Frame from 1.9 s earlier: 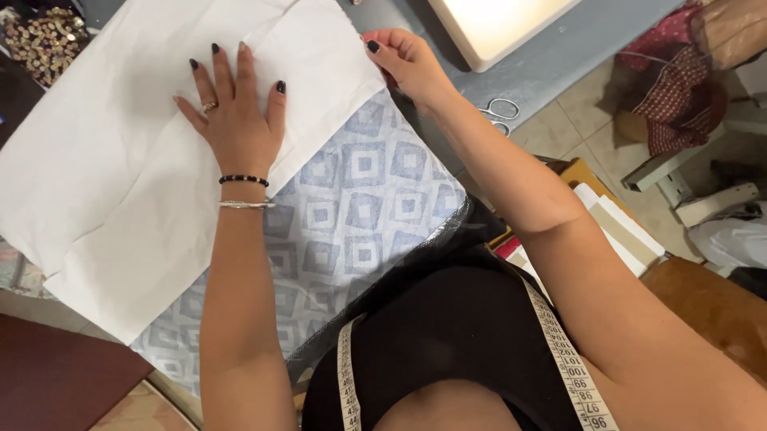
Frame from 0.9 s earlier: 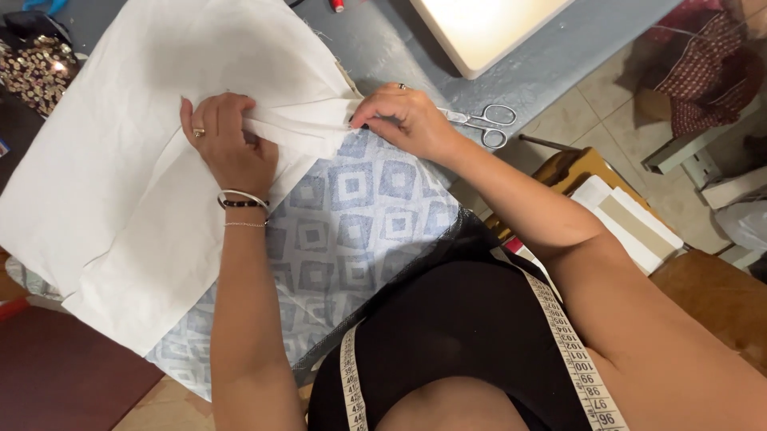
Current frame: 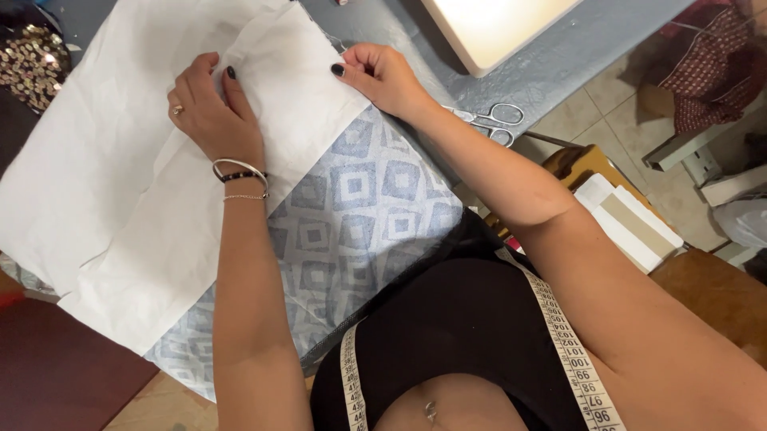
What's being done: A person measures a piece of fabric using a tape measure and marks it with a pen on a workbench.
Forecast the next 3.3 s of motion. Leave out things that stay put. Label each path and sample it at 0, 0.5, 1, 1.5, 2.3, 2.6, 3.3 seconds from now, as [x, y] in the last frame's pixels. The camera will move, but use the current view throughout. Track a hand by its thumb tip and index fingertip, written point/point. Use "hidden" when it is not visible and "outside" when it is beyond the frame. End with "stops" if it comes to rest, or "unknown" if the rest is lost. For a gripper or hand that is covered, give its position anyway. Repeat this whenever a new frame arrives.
white fabric: [170, 156] [175, 158] [177, 160] [175, 160] [176, 159] [156, 181] [158, 190]
left hand: [222, 79]/[215, 59] [224, 79]/[218, 64] [223, 80]/[217, 66] [223, 80]/[217, 66] [222, 79]/[217, 64] [228, 75]/[217, 67] [130, 274]/[115, 276]
right hand: [335, 67]/[346, 79] [352, 50]/[349, 68] [356, 53]/[346, 65] [356, 54]/[344, 63] [358, 52]/[346, 61] [356, 61]/[346, 36] [308, 79]/[264, 44]

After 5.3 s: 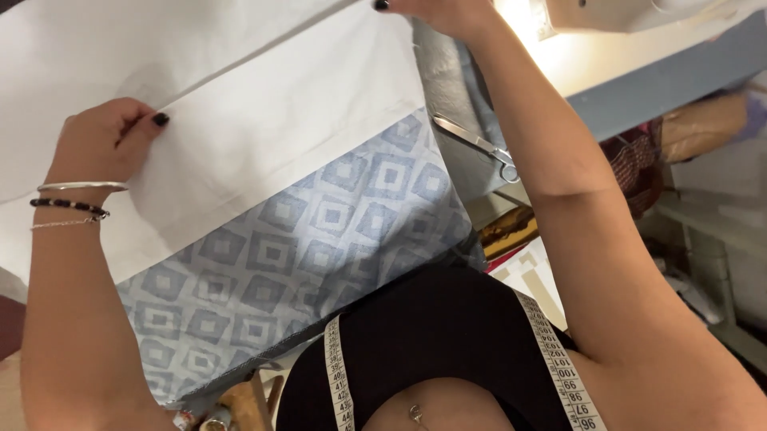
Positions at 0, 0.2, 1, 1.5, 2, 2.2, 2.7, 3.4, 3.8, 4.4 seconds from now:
white fabric: [204, 90] [209, 85] [184, 85] [184, 85] [181, 87] [179, 90] [178, 89] [172, 107] stops
tape measure: [337, 371] [337, 371] [337, 371] [337, 371] [337, 371] [337, 371] [337, 371] [337, 371] [337, 371] [376, 419]
left hand: [156, 117]/[155, 136] [155, 110]/[132, 134] [136, 115]/[123, 135] [196, 97]/[190, 65] [310, 105]/[282, 43] [312, 105]/[283, 43] [311, 105]/[282, 43] [311, 103]/[283, 41] [304, 97]/[276, 46] [364, 359]/[388, 363]

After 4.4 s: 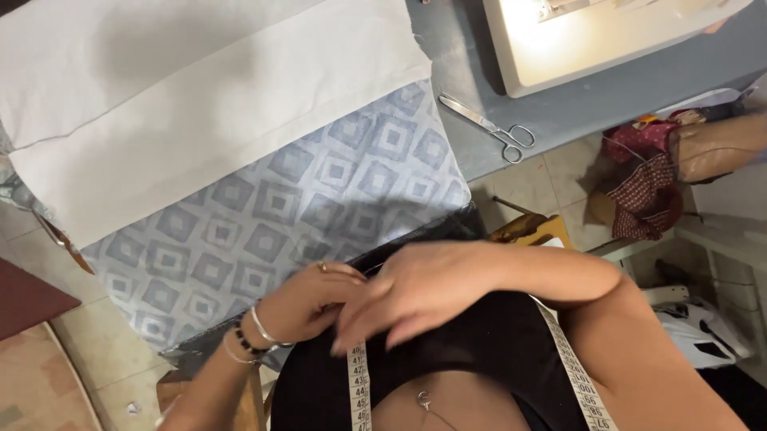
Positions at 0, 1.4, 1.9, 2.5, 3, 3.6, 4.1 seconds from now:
tape measure: [357, 359] [361, 253] [357, 250] [344, 248] [345, 239] [338, 220] [343, 234]
left hand: [351, 300]/[373, 306] [257, 74]/[261, 50] [263, 72]/[252, 45] [304, 119]/[253, 44] [306, 129]/[249, 43] [309, 131]/[249, 43] [305, 138]/[247, 52]
right hand: [386, 347]/[342, 347] [364, 280]/[353, 278] [361, 279]/[349, 277] [347, 277]/[337, 275] [392, 124]/[391, 136] outside outside

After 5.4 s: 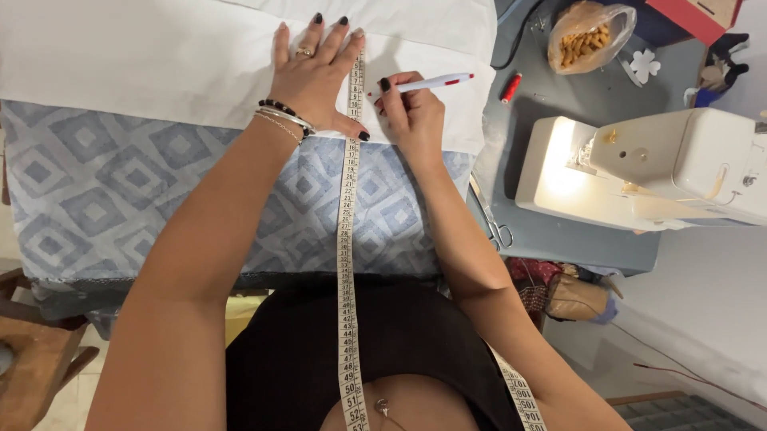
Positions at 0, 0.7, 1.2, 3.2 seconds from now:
tape measure: [345, 245] [345, 246] [345, 241] [261, 336]
white and red pen: [425, 84] [412, 89] [481, 121] [485, 92]
left hand: [363, 139]/[359, 35] [362, 139]/[359, 34] [364, 140]/[361, 33] [157, 353]/[152, 340]
right hand: [387, 86]/[382, 93] [376, 90]/[374, 92] [447, 109]/[445, 101] [549, 58]/[543, 57]

